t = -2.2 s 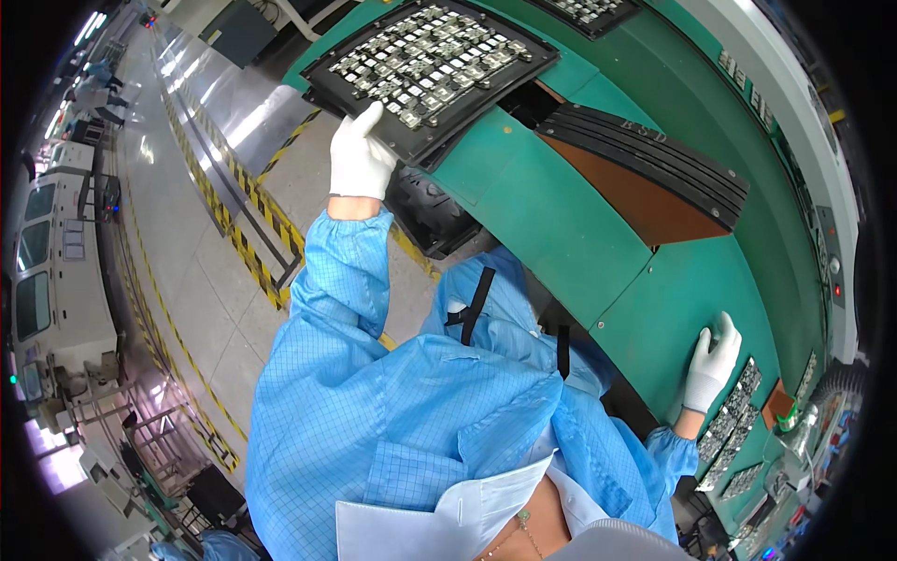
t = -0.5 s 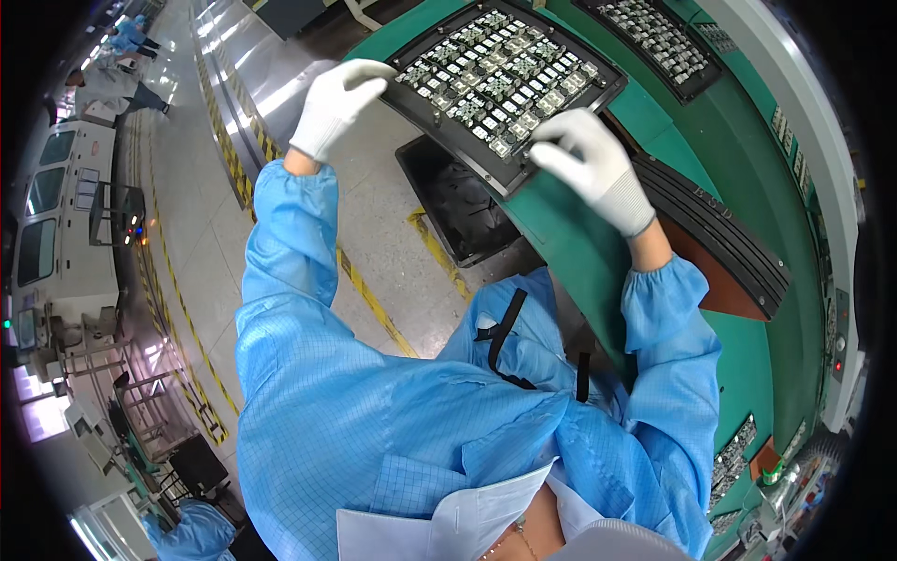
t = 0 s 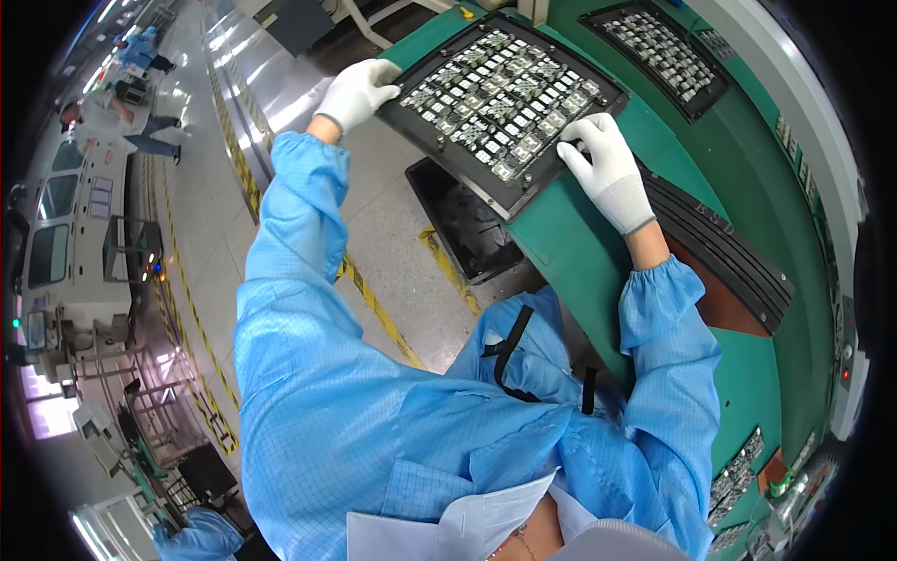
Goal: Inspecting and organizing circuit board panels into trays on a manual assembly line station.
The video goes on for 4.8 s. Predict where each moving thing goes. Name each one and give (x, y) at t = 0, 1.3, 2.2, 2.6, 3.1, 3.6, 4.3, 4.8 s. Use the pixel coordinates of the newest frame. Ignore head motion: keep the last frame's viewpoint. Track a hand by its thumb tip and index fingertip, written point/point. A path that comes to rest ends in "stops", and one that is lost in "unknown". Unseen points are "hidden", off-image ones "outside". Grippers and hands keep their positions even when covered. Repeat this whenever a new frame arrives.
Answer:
black carrier tray: (498, 105) (517, 115) stops
circuit board panel: (500, 98) (531, 106) (531, 106) (531, 106) (531, 106) (531, 106) (508, 99) (521, 111)
left hand: (401, 88)/(397, 72) (489, 29)/(480, 15) (557, 53)/(552, 40) (566, 60)/(566, 50) (540, 57)/(528, 49) (465, 122)/(464, 112) (473, 134)/(469, 123) (504, 190)/(513, 129)
right hand: (566, 148)/(571, 139) (592, 106)/(601, 106) (604, 106)/(609, 101) (595, 103)/(604, 98) (594, 81)/(592, 82) (592, 89)/(588, 85) (600, 93)/(603, 91) (592, 97)/(596, 89)

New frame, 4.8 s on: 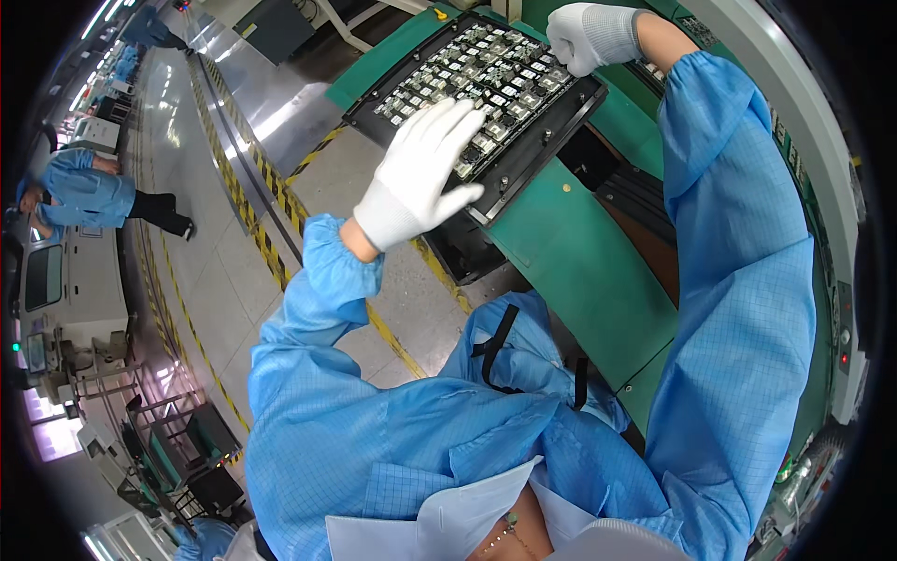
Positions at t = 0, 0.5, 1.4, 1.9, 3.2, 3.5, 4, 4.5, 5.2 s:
circuit board panel: (476, 91) (462, 61) (756, 250) (747, 239) (753, 215) (780, 318) (785, 370) (793, 326) (779, 274)
left hand: (477, 188)/(480, 117) (393, 79)/(400, 55) (641, 64)/(649, 70) (585, 221)/(599, 192) (611, 336)/(621, 318) (700, 248)/(776, 245) (713, 251)/(771, 263) (678, 166)/(678, 132) (704, 130)/(707, 97)
right hand: (576, 76)/(580, 67) (702, 29)/(694, 8) (800, 227)/(798, 254) (792, 212)/(787, 214) (805, 238)/(796, 248) (799, 285)/(813, 254) (835, 310)/(796, 285) (823, 374)/(772, 389) (789, 387)/(746, 391)

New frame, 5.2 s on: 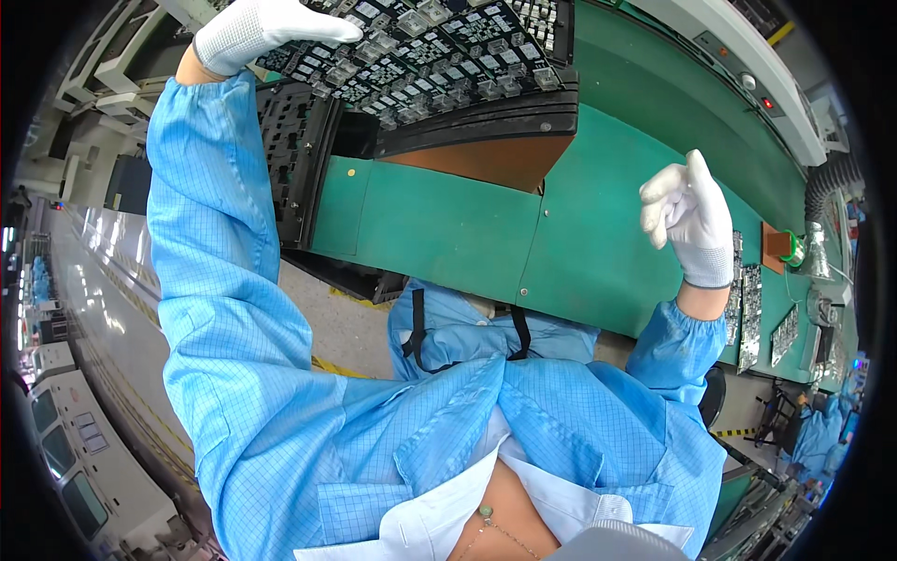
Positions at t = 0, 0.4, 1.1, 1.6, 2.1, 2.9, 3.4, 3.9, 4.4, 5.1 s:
circuit board panel: (421, 53) (424, 53) (387, 73) (362, 91) (324, 140) (255, 116) (348, 78) (269, 90) (255, 168) (554, 248)
circuit board half panel: hidden hidden hidden hidden hidden hidden hidden hidden (767, 213) (690, 108)
left hand: (356, 39)/(355, 13) (355, 42)/(361, 18) (299, 131)/(289, 98) (288, 127)/(293, 106) (246, 168)/(251, 140) (213, 173)/(211, 147) (301, 146)/(297, 119) (228, 178)/(215, 157) (292, 240)/(279, 209) (558, 270)/(574, 250)
right hand: (696, 151)/(648, 193) (690, 149)/(642, 189) (682, 138)/(632, 170) (544, 68)/(550, 80) outside outside (407, 9)/outside (212, 53)/outside unknown

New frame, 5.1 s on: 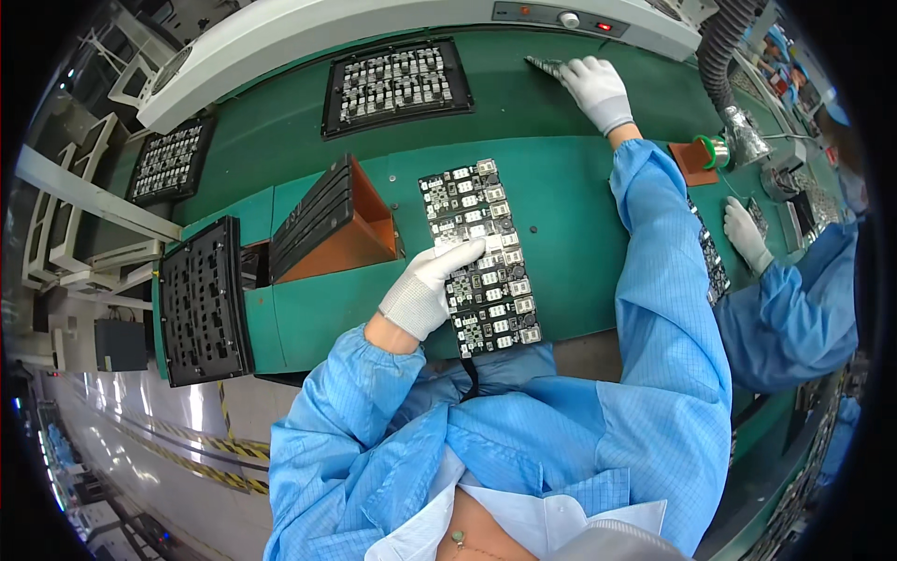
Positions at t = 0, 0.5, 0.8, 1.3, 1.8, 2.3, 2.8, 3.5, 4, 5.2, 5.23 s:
circuit board panel: (481, 257) (437, 201) (433, 178) (495, 78) (434, 69) (559, 133) stops
circuit board half panel: (549, 67) (573, 79) stops
black carrier tray with circuit boards: (395, 84) (395, 84) (395, 84) (395, 84) (395, 84) (413, 91) (396, 82) (390, 113) (347, 240) (168, 349) (167, 352)
left hand: (477, 272)/(486, 248) (442, 184)/(468, 170) (444, 158)/(480, 150) (489, 226)/(501, 220) (494, 242)/(502, 231) (477, 250)/(486, 240) (479, 255)/(488, 245) (424, 214)/(459, 215) (275, 356)/(197, 341) (181, 420)/(178, 404) (180, 419)/(178, 402)
right hand: (564, 79)/(564, 72) (521, 148)/(518, 168) (521, 190)/(516, 187) (554, 89)/(558, 86) (487, 89)/(508, 81) (479, 97)/(483, 97) (443, 82)/(454, 83) (527, 143)/(528, 160) (505, 279)/(474, 177) (376, 367)/(365, 365) (376, 374)/(366, 372)

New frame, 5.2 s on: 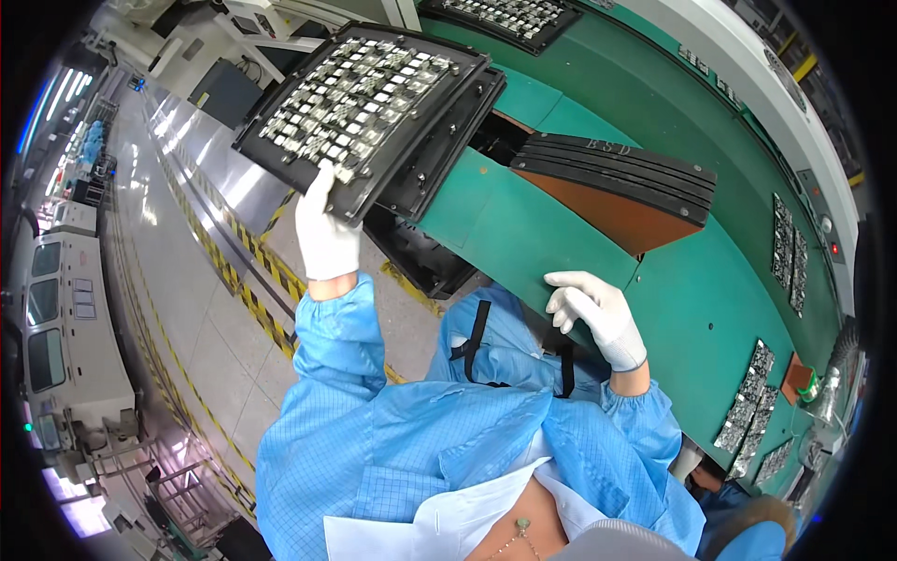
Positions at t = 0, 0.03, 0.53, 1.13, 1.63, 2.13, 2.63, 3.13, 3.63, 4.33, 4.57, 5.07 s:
black carrier tray with circuit boards: (360, 109) (357, 110) (366, 117) (347, 129) (351, 131) (349, 129) (371, 123) stops
left hand: (319, 172)/(327, 157) (320, 170)/(330, 155) (337, 175)/(368, 170) (293, 222)/(294, 190) (301, 197)/(317, 167) (256, 162)/(254, 148) (283, 141)/(273, 133) (326, 93)/(309, 92) (352, 65)/(331, 65) (407, 67)/(398, 46) (408, 63)/(397, 44) (461, 74)/(453, 62)
right hand: (567, 292)/(549, 283) (565, 297)/(547, 289) (590, 350)/(567, 334) (485, 302)/(478, 261) (386, 237)/(386, 179) (440, 133)/(435, 106) (434, 138)/(437, 116) stops

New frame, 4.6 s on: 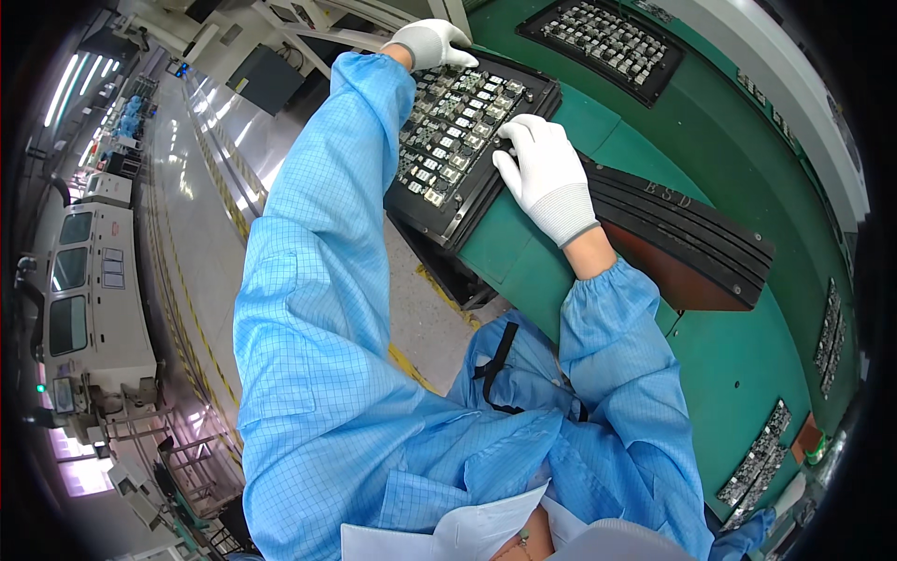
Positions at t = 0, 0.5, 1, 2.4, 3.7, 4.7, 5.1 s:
left hand: (475, 62)/(462, 40) (530, 83)/(521, 67) (517, 84)/(510, 76) (447, 103)/(442, 97) (489, 112)/(462, 95) (405, 187)/(400, 179) (437, 208)/(425, 189)
right hand: (502, 155)/(509, 134) (503, 155)/(510, 134) (503, 155)/(509, 133) (661, 72)/(639, 60) (703, 104)/(670, 38) (676, 109)/(643, 66) (660, 98)/(626, 76)

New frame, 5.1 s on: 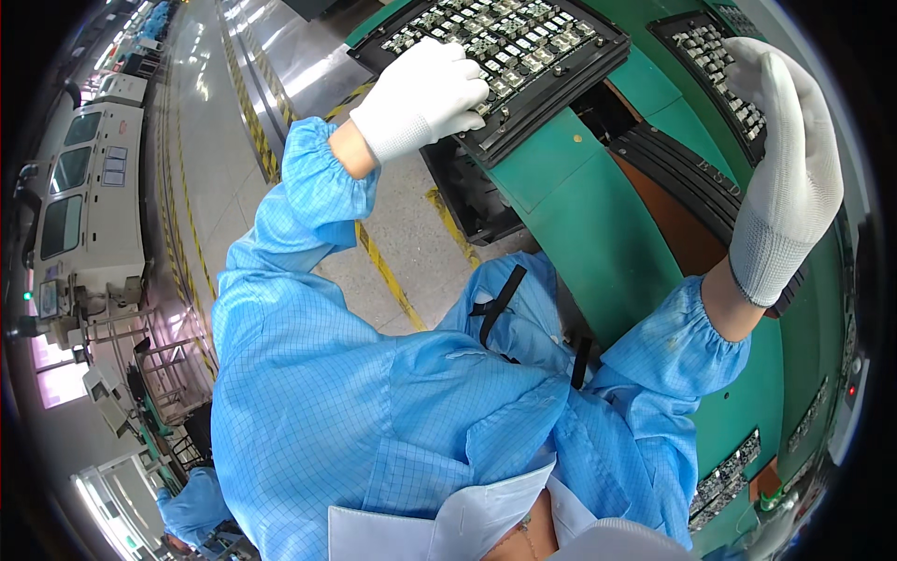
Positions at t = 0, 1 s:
right hand: (768, 73)/(734, 42) (736, 53)/(709, 34)

